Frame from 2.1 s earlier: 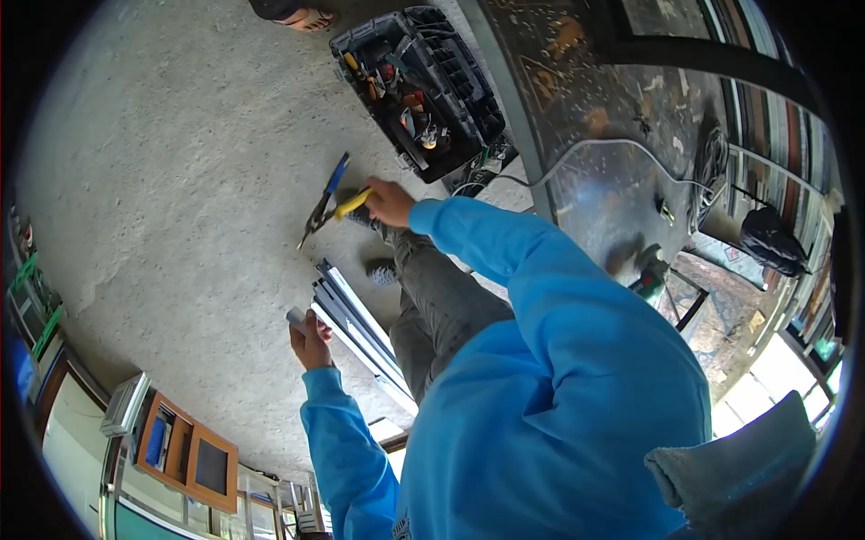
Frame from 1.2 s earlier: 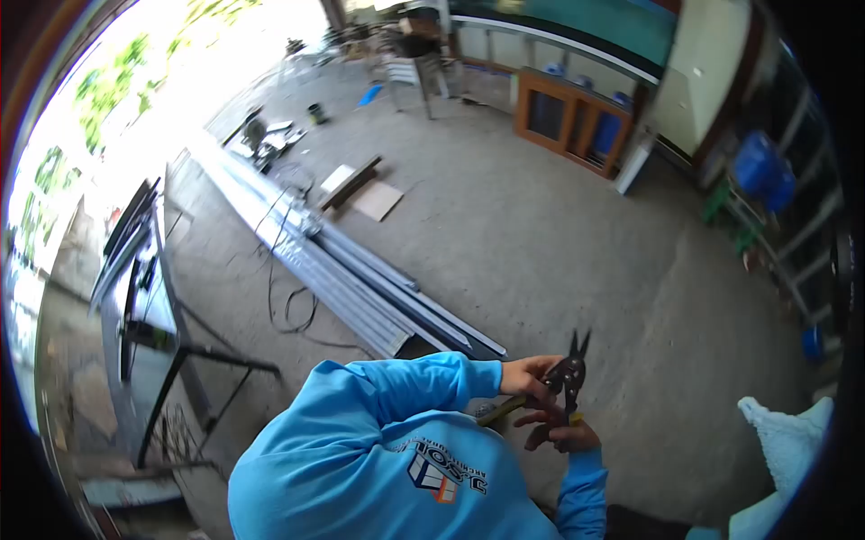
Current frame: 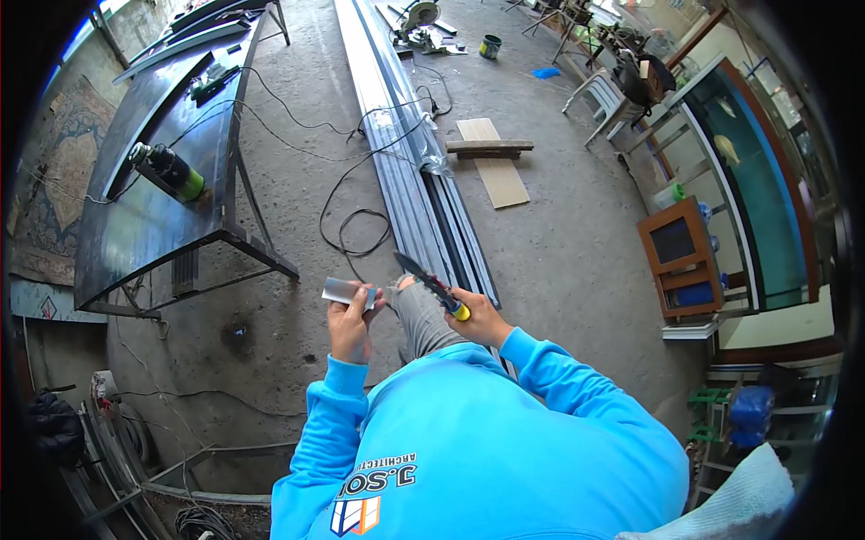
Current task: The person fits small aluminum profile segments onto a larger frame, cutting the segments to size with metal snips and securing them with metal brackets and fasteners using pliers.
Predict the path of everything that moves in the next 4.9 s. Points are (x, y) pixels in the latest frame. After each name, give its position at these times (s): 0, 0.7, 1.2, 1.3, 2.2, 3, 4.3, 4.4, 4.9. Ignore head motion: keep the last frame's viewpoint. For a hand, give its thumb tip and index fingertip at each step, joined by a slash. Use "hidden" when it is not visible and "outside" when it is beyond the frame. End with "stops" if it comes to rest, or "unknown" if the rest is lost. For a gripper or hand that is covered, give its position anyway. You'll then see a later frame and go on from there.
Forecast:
metal snips with yellow and blue handles: (435, 286) (333, 138) (301, 82) (296, 73) (271, 36) (268, 21) (273, 16) (272, 15) (262, 15)
small aluminum angle bracket: (347, 293) (276, 118) (261, 72) (260, 65) (240, 39) (243, 22) (253, 15) (252, 15) (238, 16)
left hand: (361, 289)/(358, 282) (290, 116)/(288, 118) (270, 69)/(272, 70) (268, 63)/(269, 64) (247, 35)/(247, 36) (248, 19)/(249, 20) (258, 12)/(259, 13) (257, 11)/(258, 12) (238, 13)/(241, 14)
right hand: (448, 317)/(445, 300) (352, 154)/(348, 146) (316, 87)/(313, 80) (310, 77)/(308, 71) (284, 31)/(283, 30) (279, 14)/(276, 16) (284, 10)/(282, 10) (283, 10)/(281, 10) (272, 9)/(269, 14)

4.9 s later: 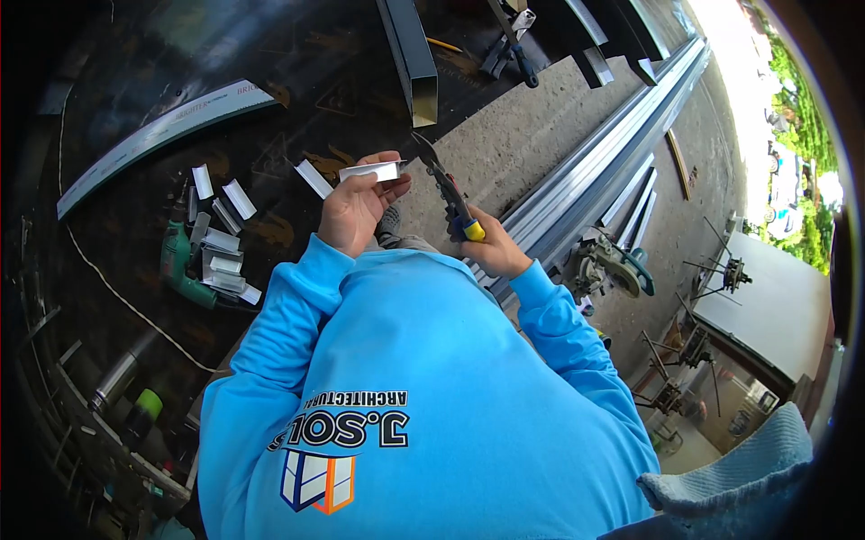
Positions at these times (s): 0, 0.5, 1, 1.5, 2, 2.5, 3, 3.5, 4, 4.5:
metal snips with yellow and blue handles: (450, 193) (381, 154) (337, 140) (377, 201) (386, 198) (379, 201) (379, 199) (381, 195) (379, 188) (376, 179)
small aluminum angle bracket: (369, 171) (342, 177) (348, 187) (303, 146) (306, 147) (310, 149) (308, 145) (311, 141) (311, 135) (310, 133)
left hand: (374, 170)/(395, 158) (325, 189)/(346, 169) (350, 206)/(343, 179) (309, 160)/(308, 146) (314, 160)/(311, 147) (317, 162)/(315, 151) (317, 159)/(312, 146) (319, 155)/(315, 144) (318, 151)/(315, 137) (319, 148)/(319, 133)
right hand: (462, 248)/(454, 220) (374, 210)/(375, 207) (344, 206)/(347, 178) (401, 255)/(400, 216) (402, 255)/(401, 216) (399, 258)/(398, 223) (398, 255)/(396, 214) (403, 245)/(404, 225) (400, 238)/(398, 216) (397, 224)/(397, 204)

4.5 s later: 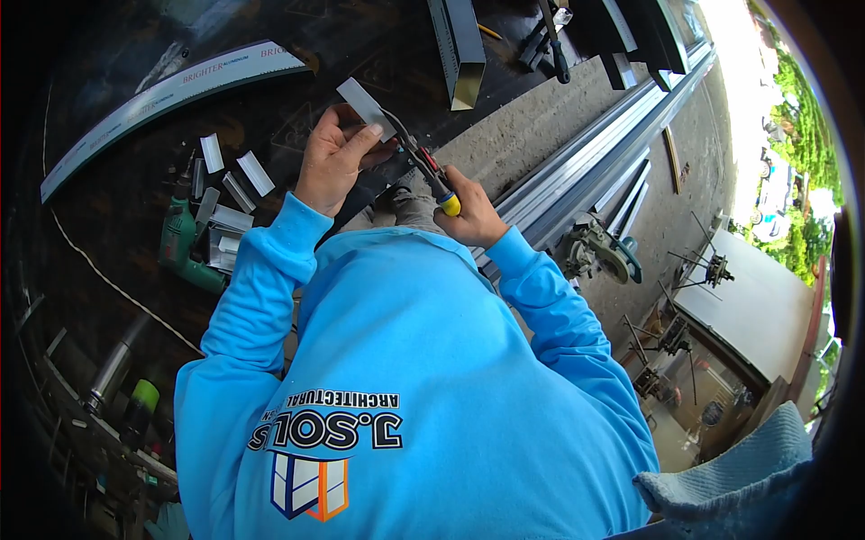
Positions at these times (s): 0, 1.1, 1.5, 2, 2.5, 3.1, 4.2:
metal snips with yellow and blue handles: (424, 163) (417, 163) (416, 159) (413, 158) (406, 150) (374, 86) (374, 86)
small aluminum angle bracket: (366, 109) (366, 125) (367, 121) (366, 120) (362, 128) (332, 168) (360, 168)
small aluminum angle bracket: (340, 157) (340, 157) (340, 157) (340, 157) (340, 157) (340, 157) (379, 153)
left hand: (378, 128)/(374, 110) (373, 141)/(377, 127) (375, 140)/(377, 128) (375, 139)/(377, 128) (369, 143)/(371, 130) (317, 178)/(337, 164) (369, 193)/(359, 134)
right hand: (441, 212)/(441, 190) (433, 209)/(433, 187) (431, 205)/(433, 184) (427, 203)/(431, 186) (419, 202)/(423, 178) (364, 141)/(375, 113) (375, 158)/(374, 139)

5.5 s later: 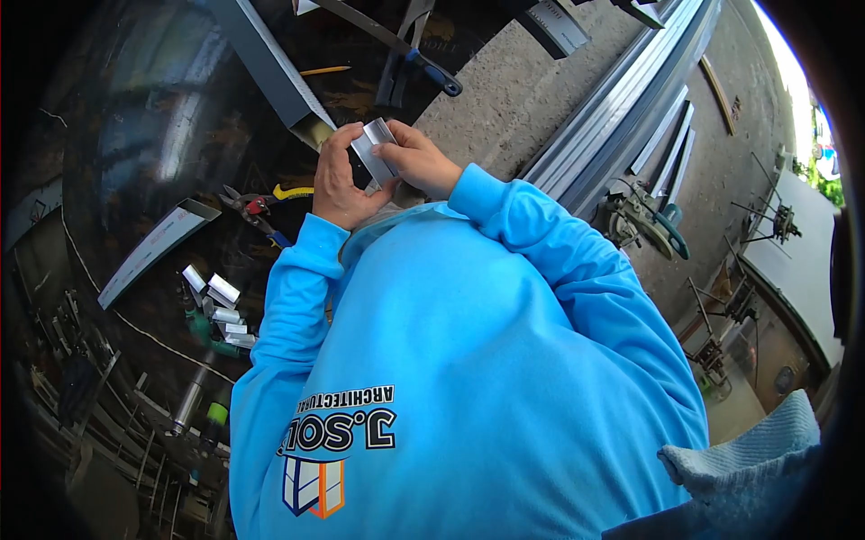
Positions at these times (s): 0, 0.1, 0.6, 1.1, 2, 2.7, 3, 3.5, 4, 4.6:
small aluminum angle bracket: (370, 159) (377, 151) (437, 177) (508, 231) (629, 266) (656, 314) (653, 360) (657, 371) (677, 352) (698, 322)
small aluminum angle bracket: (383, 139) (387, 130) (453, 172) (521, 235) (634, 274) (658, 318) (654, 362) (658, 374) (680, 349) (700, 322)
left hand: (390, 181)/(363, 130) (397, 173)/(372, 121) (449, 209)/(460, 154) (507, 262)/(541, 228) (621, 284)/(649, 271) (650, 328)/(667, 318) (650, 369)/(661, 359) (658, 379)/(664, 371) (678, 360)/(690, 349) (697, 332)/(705, 314)
right hand: (374, 150)/(368, 142) (378, 143)/(372, 135) (440, 173)/(428, 163) (511, 233)/(503, 214) (622, 269)/(615, 259) (650, 316)/(648, 305) (650, 360)/(649, 353) (655, 372)/(654, 364) (672, 353)/(670, 345) (696, 322)/(693, 317)

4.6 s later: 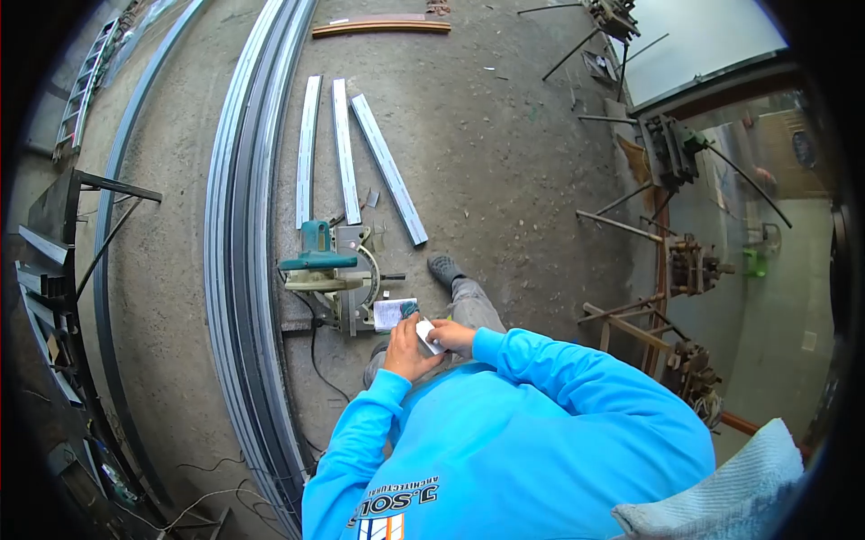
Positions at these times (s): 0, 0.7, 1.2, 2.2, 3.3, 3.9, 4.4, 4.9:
small aluminum angle bracket: (427, 337) (458, 269) (421, 317) outside (129, 458) (84, 424) (82, 407) (80, 405)
small aluminum angle bracket: (432, 333) (459, 261) (423, 309) (290, 536) (128, 455) (83, 420) (81, 404) (79, 403)
left hand: (442, 355)/(417, 315) (489, 272)/(445, 248) (435, 319)/(417, 322) (299, 538)/(298, 539) (135, 458)/(134, 456) (87, 424)/(87, 421) (84, 408)/(85, 406) (82, 407)/(82, 406)
right hand: (427, 339)/(419, 335) (456, 269)/(450, 276) (428, 318)/(425, 316) outside/(293, 535) (130, 462)/(128, 458) (84, 425)/(84, 420) (81, 408)/(82, 404) (79, 407)/(80, 404)

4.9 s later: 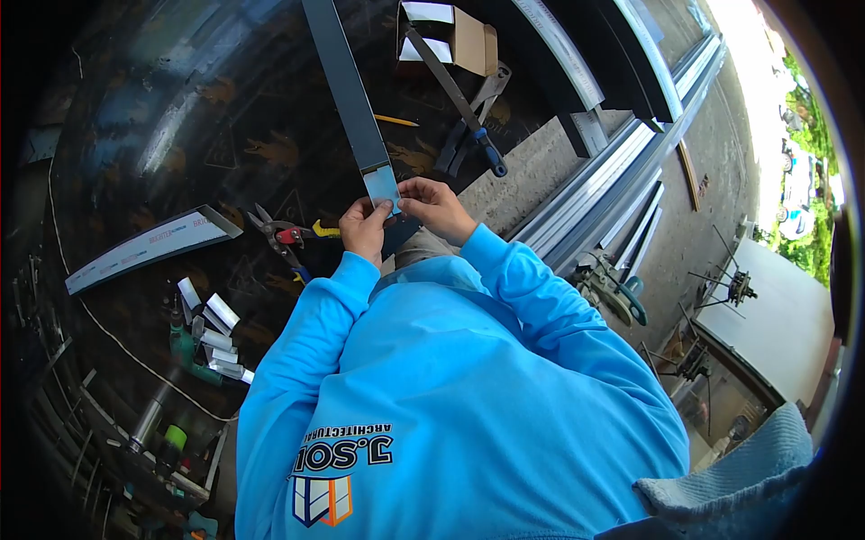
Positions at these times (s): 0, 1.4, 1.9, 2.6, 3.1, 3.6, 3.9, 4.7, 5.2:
left hand: (388, 202)/(386, 198) (385, 199)/(382, 197) (385, 198)/(381, 195) (385, 197)/(370, 201) stops

